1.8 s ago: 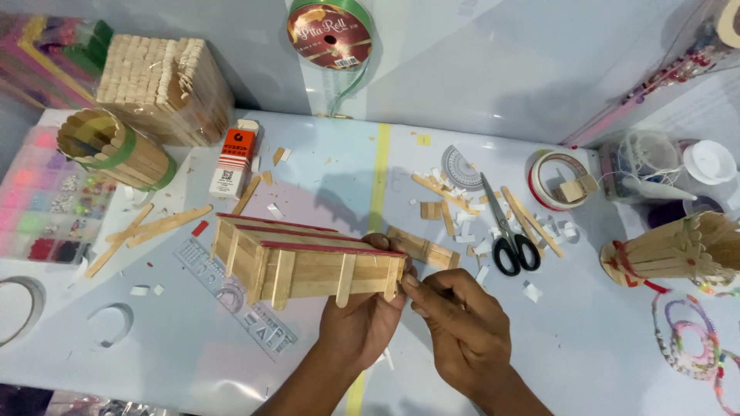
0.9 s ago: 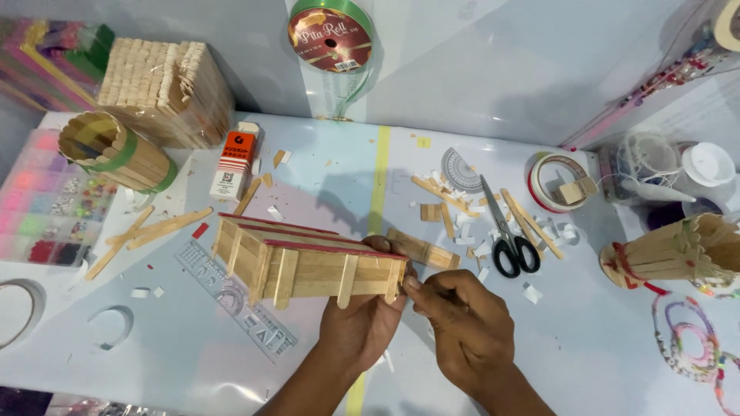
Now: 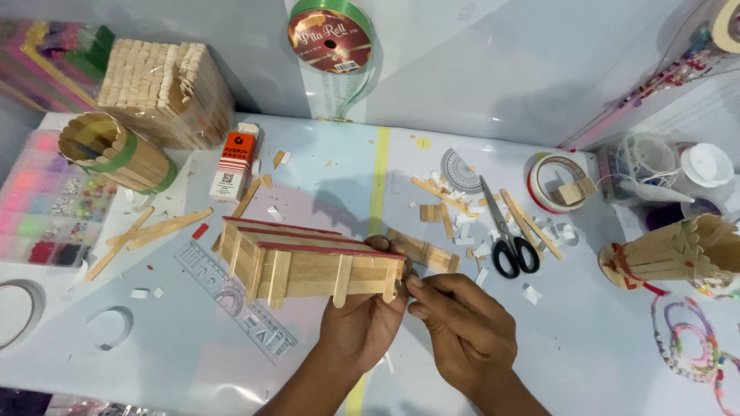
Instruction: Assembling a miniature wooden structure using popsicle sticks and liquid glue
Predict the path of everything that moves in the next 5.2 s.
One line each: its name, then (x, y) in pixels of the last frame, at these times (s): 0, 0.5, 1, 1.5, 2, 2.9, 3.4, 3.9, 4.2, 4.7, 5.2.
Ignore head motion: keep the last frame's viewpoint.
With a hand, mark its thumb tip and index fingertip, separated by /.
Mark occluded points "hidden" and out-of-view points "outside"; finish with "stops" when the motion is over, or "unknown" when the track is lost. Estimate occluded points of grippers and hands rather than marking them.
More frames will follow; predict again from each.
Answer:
popsicle stick structure with red trim: (308, 263) (306, 274) (306, 274) (306, 277) (309, 278) (309, 280) (304, 285) stops
left hand: (380, 279)/(383, 246) (384, 281)/(383, 251) (380, 282)/(383, 248) (380, 276)/(385, 251) (381, 269)/(388, 249) (383, 268)/(388, 251) (364, 259)/(381, 250) (370, 265)/(385, 248) (366, 261)/(383, 249) (376, 266)/(382, 252) (365, 261)/(380, 250)

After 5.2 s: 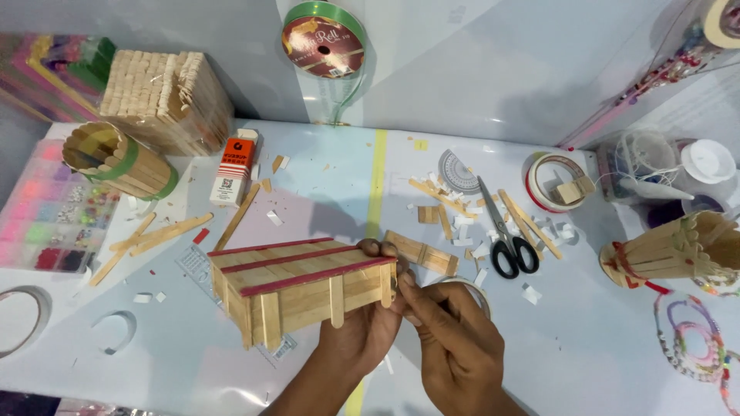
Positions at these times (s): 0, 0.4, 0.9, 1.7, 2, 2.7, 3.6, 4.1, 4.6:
small thin metal blade tool: hidden hidden hidden (412, 275) (414, 274) (443, 277) (425, 294) (436, 301) (440, 304)
left hand: (360, 262)/(375, 252) (361, 263)/(378, 252) (366, 269)/(379, 254) (368, 269)/(380, 250) (376, 278)/(379, 249) (356, 263)/(371, 252) (361, 274)/(377, 256) (366, 273)/(377, 258) (370, 277)/(379, 259)
right hand: (414, 303)/(409, 278) (417, 301)/(414, 276) (416, 297)/(412, 274) (410, 299)/(417, 268) (415, 309)/(407, 275) (440, 295)/(449, 253) (418, 312)/(409, 291) (426, 307)/(411, 290) (418, 306)/(411, 288)

